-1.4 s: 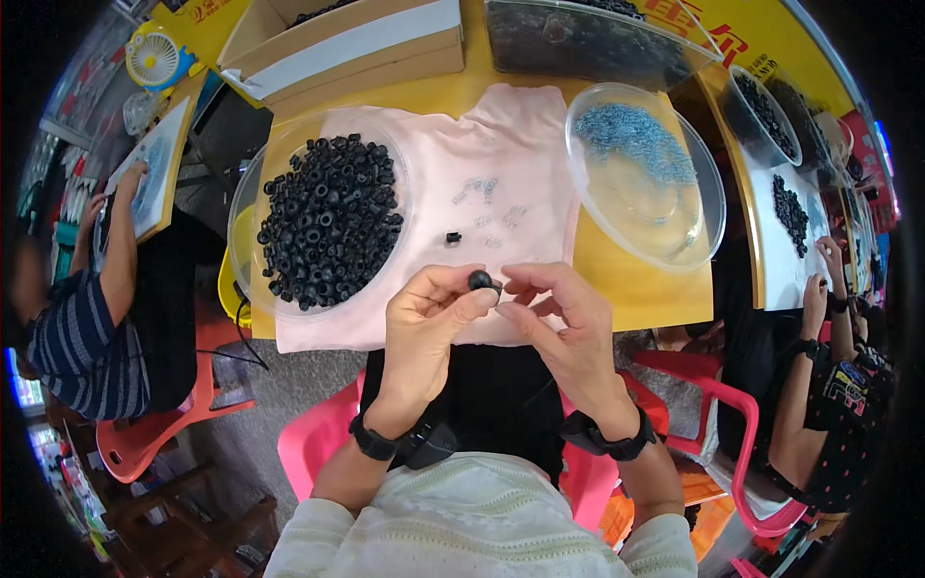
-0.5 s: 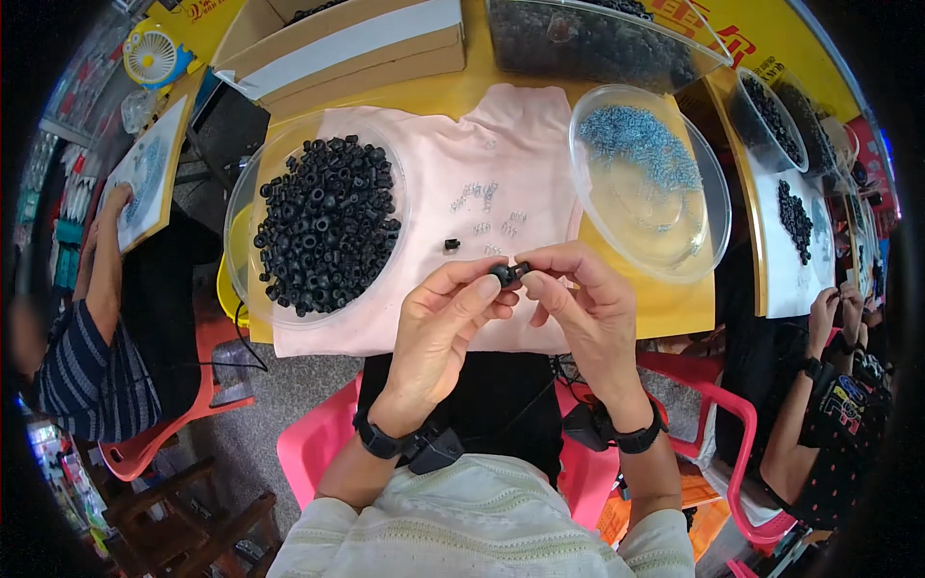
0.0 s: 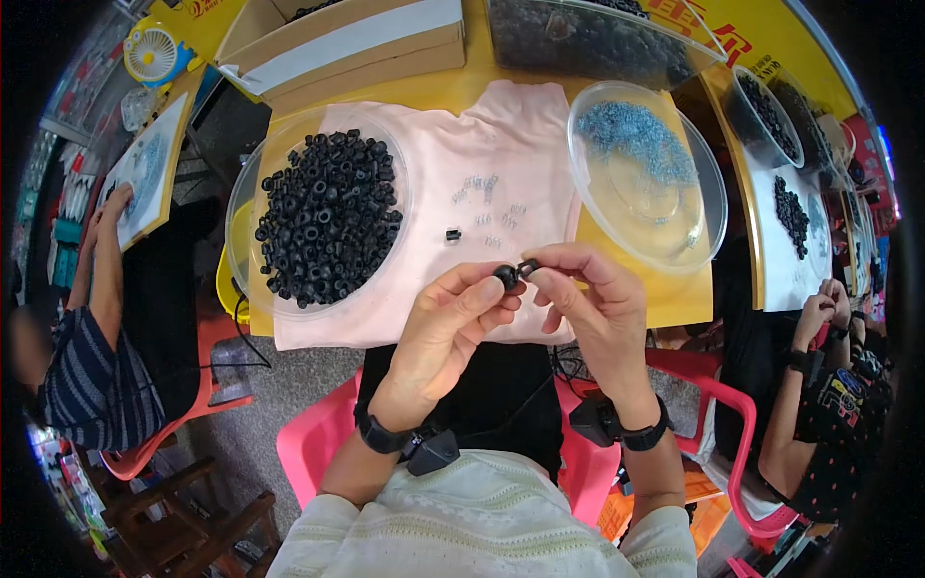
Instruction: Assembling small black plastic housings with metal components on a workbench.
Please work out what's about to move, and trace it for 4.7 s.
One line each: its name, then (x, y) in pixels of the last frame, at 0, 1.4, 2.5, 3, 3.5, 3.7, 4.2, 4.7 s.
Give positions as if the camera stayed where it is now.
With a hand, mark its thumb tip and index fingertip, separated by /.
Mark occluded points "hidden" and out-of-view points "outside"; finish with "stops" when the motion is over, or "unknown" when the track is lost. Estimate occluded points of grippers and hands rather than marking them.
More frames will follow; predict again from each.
round black plastic housing: (504, 276) (524, 285) (554, 291) (542, 297) (521, 297) (514, 296) (496, 295) hidden
left hand: (484, 284)/(503, 265) (511, 292)/(522, 283) (537, 294)/(544, 277) (528, 293)/(535, 286) (501, 292)/(521, 290) (495, 295)/(515, 293) (493, 300)/(512, 300) (478, 311)/(498, 322)
right hand: (539, 279)/(532, 259) (532, 304)/(540, 264) (558, 306)/(568, 273) (537, 309)/(545, 256) (507, 312)/(522, 284) (501, 313)/(522, 292) (494, 313)/(517, 291) (481, 325)/(507, 311)

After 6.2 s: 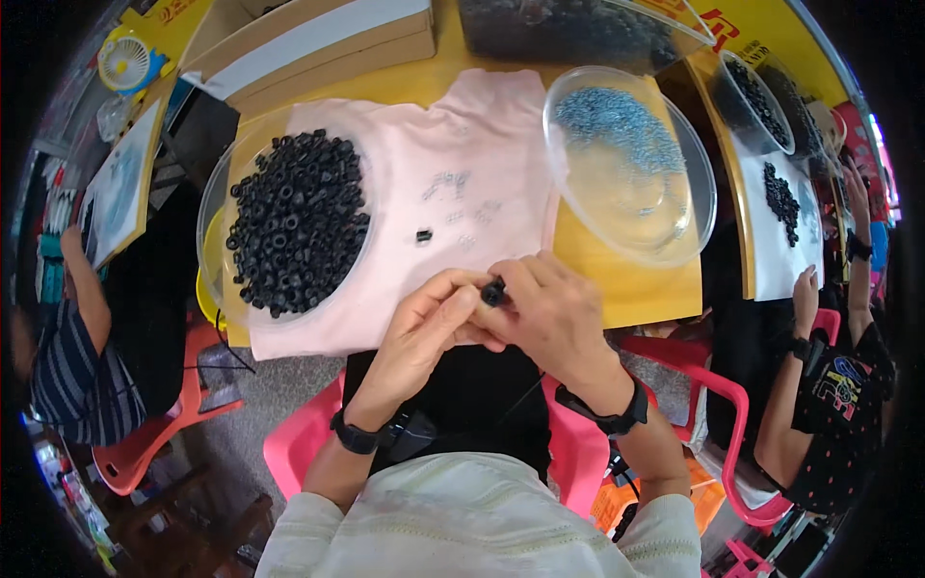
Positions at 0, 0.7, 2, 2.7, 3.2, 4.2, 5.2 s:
round black plastic housing: (493, 293) (477, 318) hidden hidden hidden (474, 272) hidden
small black plastic plunger: hidden (491, 312) hidden hidden hidden (486, 278) hidden
left hand: (470, 292)/(494, 286) (459, 318)/(478, 310) (479, 306)/(477, 284) (544, 329)/(553, 289) (545, 336)/(555, 301) (474, 287)/(472, 246) (307, 235)/(317, 216)
right hand: (477, 297)/(507, 290) (527, 307)/(525, 300) (441, 286)/(452, 208) (458, 272)/(454, 202) (450, 293)/(456, 224) (522, 248)/(509, 204) (614, 0)/(607, 6)

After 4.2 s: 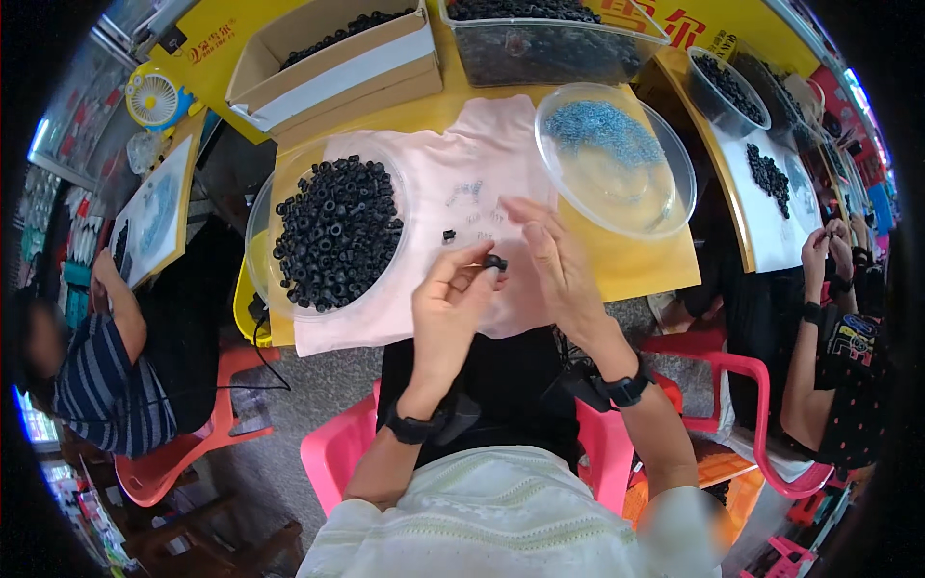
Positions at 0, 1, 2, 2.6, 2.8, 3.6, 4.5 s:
round black plastic housing: hidden hidden hidden hidden hidden (432, 274) (467, 273)
left hand: (492, 274)/(487, 240) (353, 230)/(361, 217) (351, 246)/(345, 213) (330, 281)/(317, 244) (346, 267)/(337, 231) (432, 284)/(428, 258) (460, 282)/(462, 256)
right hand: (527, 232)/(513, 201) (569, 27)/(567, 33) (472, 258)/(468, 241) (427, 285)/(408, 252) (426, 280)/(411, 254) (467, 249)/(461, 231) (501, 243)/(502, 233)

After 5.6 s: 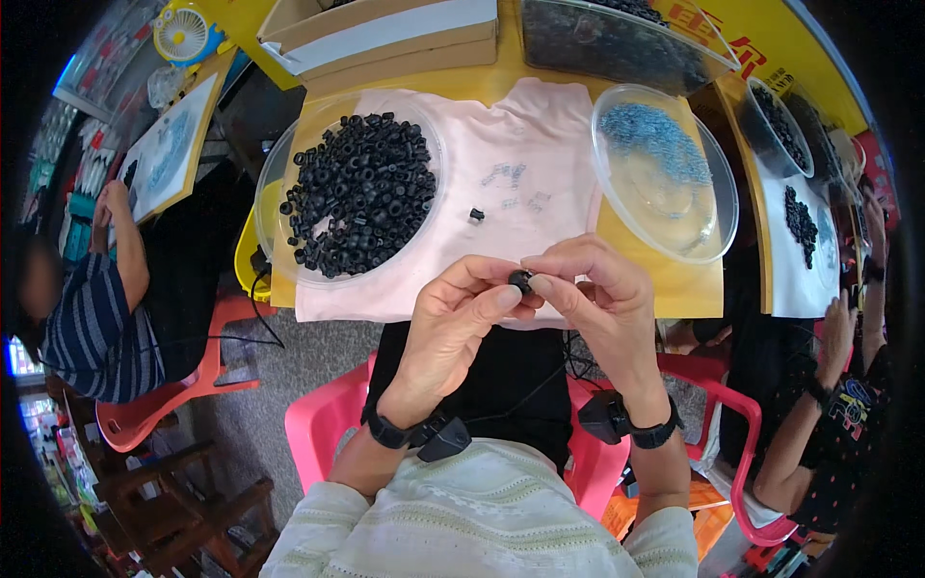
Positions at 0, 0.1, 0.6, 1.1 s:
round black plastic housing: (520, 282) (515, 279) (492, 269) (494, 271)
small metal spring: (529, 273) (523, 274) (494, 269) (498, 271)
left hand: (503, 289)/(517, 268) (498, 283)/(511, 263) (478, 273)/(488, 257) (480, 276)/(491, 264)
right hand: (539, 284)/(533, 266) (536, 286)/(527, 263) (519, 237)/(519, 218) (492, 225)/(490, 213)

